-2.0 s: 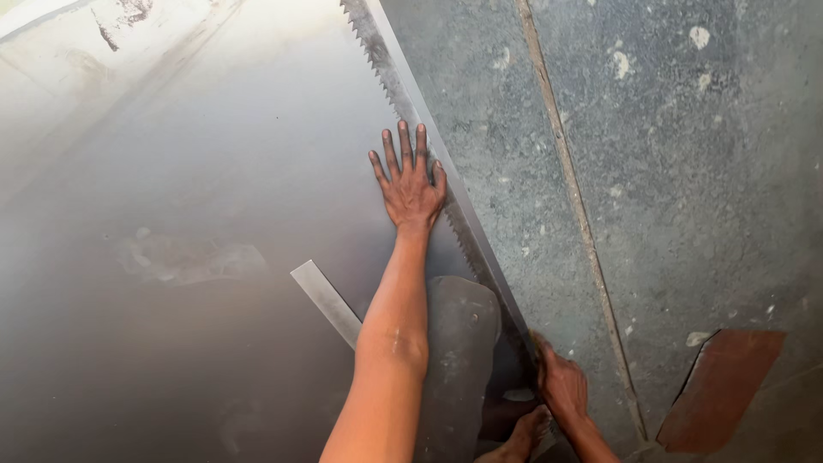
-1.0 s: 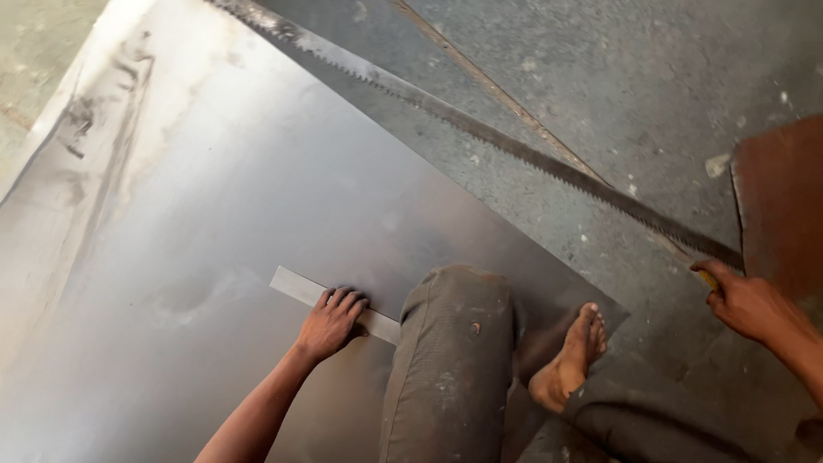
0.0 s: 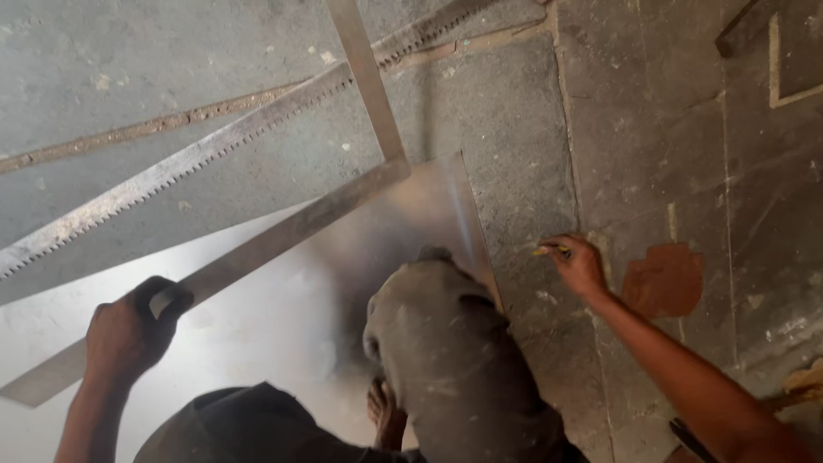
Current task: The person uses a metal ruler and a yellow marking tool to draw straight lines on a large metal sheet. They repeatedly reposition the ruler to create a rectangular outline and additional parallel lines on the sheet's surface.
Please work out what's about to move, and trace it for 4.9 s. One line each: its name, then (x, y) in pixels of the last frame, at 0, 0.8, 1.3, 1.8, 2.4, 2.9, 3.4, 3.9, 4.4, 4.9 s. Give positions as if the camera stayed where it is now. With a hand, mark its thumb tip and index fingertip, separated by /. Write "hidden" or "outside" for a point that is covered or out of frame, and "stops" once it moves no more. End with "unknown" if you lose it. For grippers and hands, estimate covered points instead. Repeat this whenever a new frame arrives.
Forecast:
L-shaped steel square ruler: (276, 239) (372, 251) (384, 289) (395, 277) (386, 274) (389, 276) (383, 279) (388, 284) (389, 278) (386, 277)
small yellow marking tool: (553, 250) (536, 231) (528, 263) (531, 276) hidden hidden outside (531, 288) (518, 253) (499, 267)
left hand: (195, 302)/(183, 297) (318, 283)/(297, 261) (334, 318)/(313, 293) (342, 318)/(329, 299) (334, 311)/(311, 286) (332, 305)/(312, 280) (335, 309)/(316, 280) (337, 317)/(322, 295) stops
right hand: (546, 250)/(543, 244) (531, 230)/(525, 218) (521, 263)/(519, 250) (524, 275)/(522, 267) outside outside outside (524, 287)/(523, 278) (509, 259)/(510, 249) (497, 273)/(497, 263)

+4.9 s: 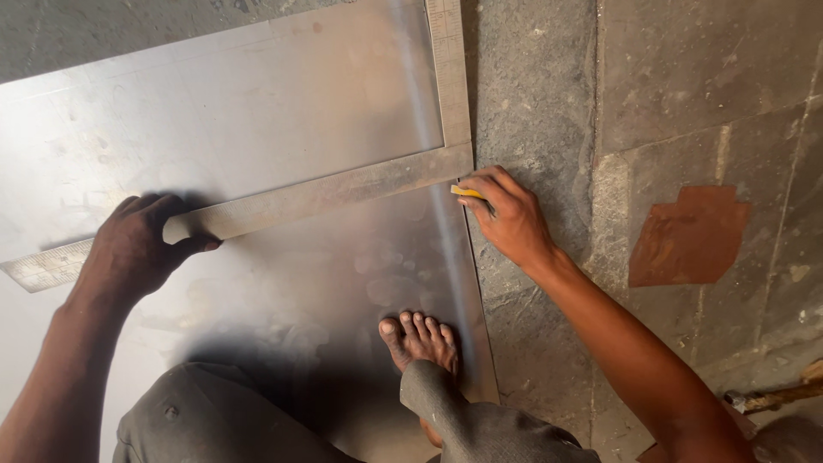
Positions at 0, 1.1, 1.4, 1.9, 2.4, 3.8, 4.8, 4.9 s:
small yellow marking tool: (468, 193) (470, 242) (466, 194) (463, 234) (468, 192) (460, 199) (465, 262) (455, 246)
right hand: (464, 202)/(465, 186) (469, 247)/(467, 246) (458, 198)/(460, 185) (466, 254)/(461, 254) (458, 197)/(460, 183) (451, 205)/(453, 190) (476, 280)/(470, 269) (446, 254)/(447, 248)

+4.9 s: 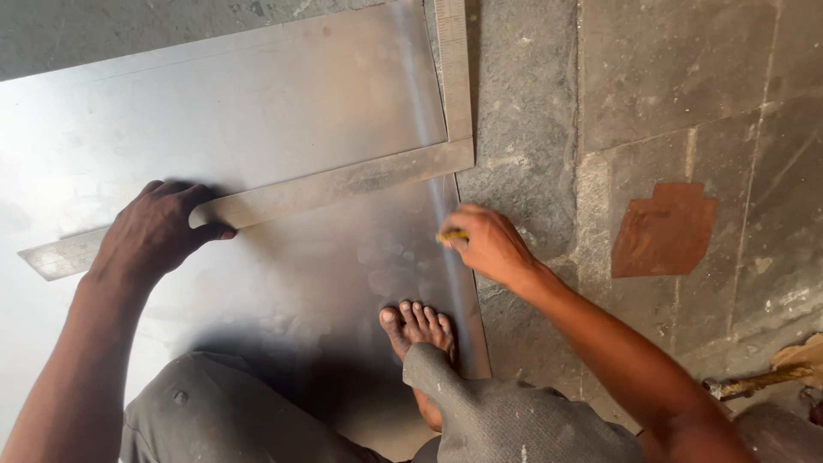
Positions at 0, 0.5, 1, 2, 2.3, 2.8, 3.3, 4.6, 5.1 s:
L-shaped steel square ruler: (306, 193) (306, 193) (306, 193) (256, 219) (262, 219) (262, 214) (264, 206) (221, 233) (251, 217)
small yellow marking tool: (451, 235) (450, 189) (438, 262) (386, 225) (386, 226) (380, 214) (380, 209) (145, 280) (383, 210)
left hand: (235, 235)/(218, 199) (232, 234)/(218, 203) (233, 234)/(219, 199) (60, 305)/(12, 281) (56, 302)/(14, 277) (45, 294)/(22, 257) (48, 293)/(31, 254) (37, 304)/(3, 264) (33, 290)/(28, 249)
right hand: (443, 243)/(444, 238) (440, 194)/(443, 181) (433, 271)/(434, 266) (386, 227)/(389, 225) (388, 223)/(391, 220) (383, 210)/(386, 206) (382, 212)/(387, 209) (153, 281)/(142, 273) (385, 210)/(388, 206)

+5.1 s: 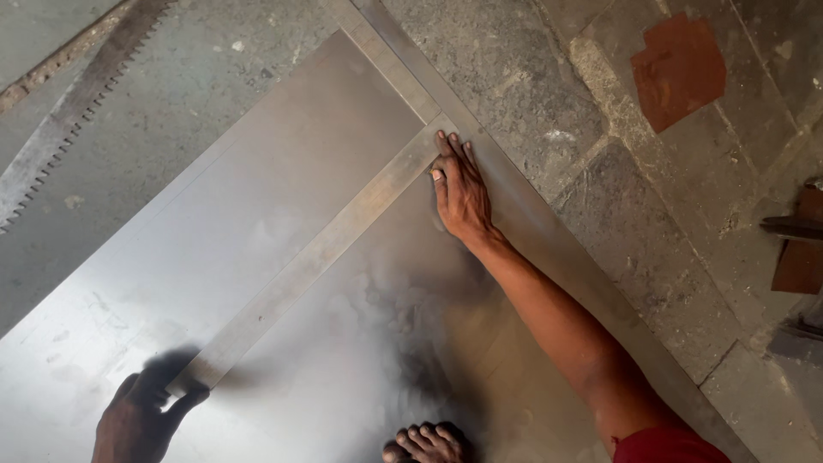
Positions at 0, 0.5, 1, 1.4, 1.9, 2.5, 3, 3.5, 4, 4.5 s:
L-shaped steel square ruler: (337, 238) (346, 224) (329, 244) (330, 237) (309, 258) (305, 258) stops
small yellow marking tool: (435, 171) (435, 165) (426, 174) (277, 331) (260, 345) (249, 358) (254, 348) (249, 348) (269, 360) (256, 344)
left hand: (207, 388)/(187, 357) (207, 387)/(194, 353) (207, 391)/(177, 363) (199, 396)/(165, 374) (203, 401)/(163, 372) (202, 400)/(165, 368) (203, 399)/(167, 365) (204, 398)/(169, 368) stops
right hand: (437, 170)/(436, 166) (438, 159)/(436, 157) (433, 169)/(434, 159) (286, 336)/(276, 333) (265, 352)/(253, 343) (256, 363)/(243, 357) (259, 353)/(249, 347) (257, 353)/(249, 351) (271, 371)/(263, 363) (262, 345)/(261, 344)

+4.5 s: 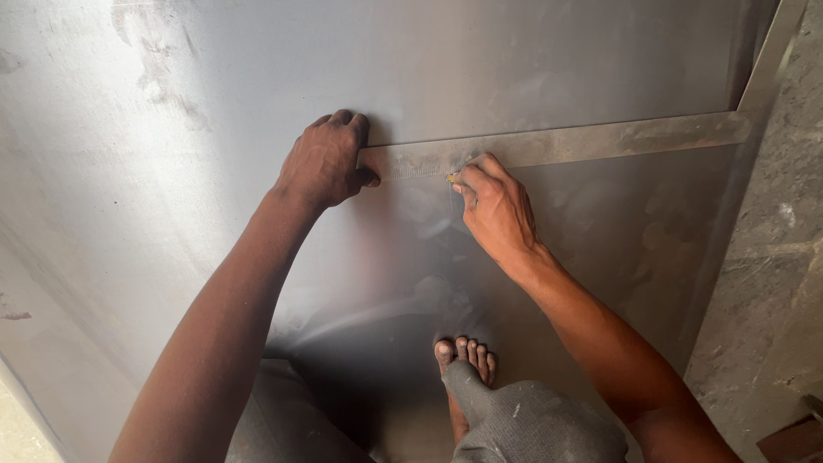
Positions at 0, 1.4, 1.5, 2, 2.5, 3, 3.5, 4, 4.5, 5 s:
L-shaped steel square ruler: (576, 143) (509, 151) (436, 159) (379, 166) (378, 163) (371, 164) stops
small yellow marking tool: (455, 180) (580, 179) (572, 180) (522, 198) (491, 196) (446, 184) (450, 210) (440, 182) (427, 185) (422, 182)
left hand: (368, 188)/(358, 141) (308, 188)/(287, 153) (225, 201)/(188, 161) (243, 195)/(225, 167) (240, 193)/(228, 166) (238, 194)/(220, 166) stops
right hand: (460, 186)/(460, 184) (571, 173)/(574, 171) (563, 175)/(565, 173) (518, 198)/(519, 195) (485, 203)/(487, 187) (442, 192)/(441, 180) (441, 224)/(441, 215) (446, 209)/(442, 206) (423, 189)/(423, 178) (431, 195)/(428, 192)

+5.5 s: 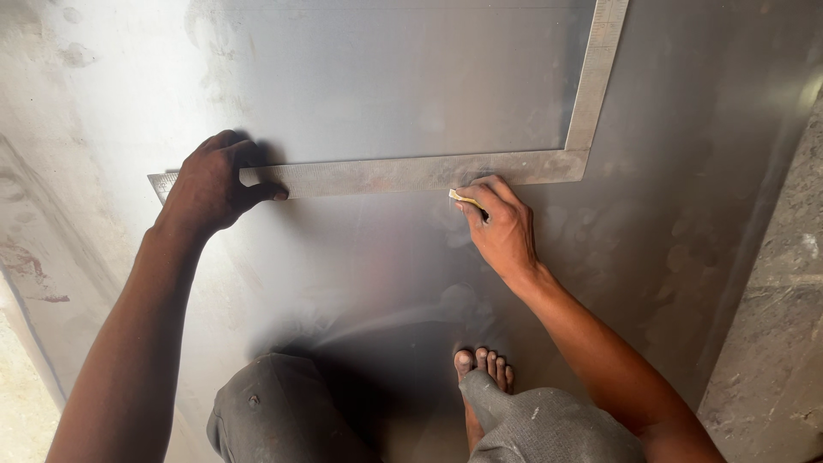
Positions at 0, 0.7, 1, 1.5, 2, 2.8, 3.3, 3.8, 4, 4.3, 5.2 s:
small yellow marking tool: (464, 199) (467, 233) (446, 201) (430, 196) (437, 204) (431, 195) (432, 201) (425, 193) (432, 258) (425, 232) (424, 196)
right hand: (458, 202)/(461, 191) (464, 241)/(464, 229) (442, 212)/(444, 197) (433, 201)/(432, 192) (433, 214)/(433, 201) (438, 199)/(437, 193) (430, 210)/(430, 197) (438, 204)/(431, 198) (436, 258)/(437, 259) (423, 241)/(421, 229) (431, 209)/(432, 210)

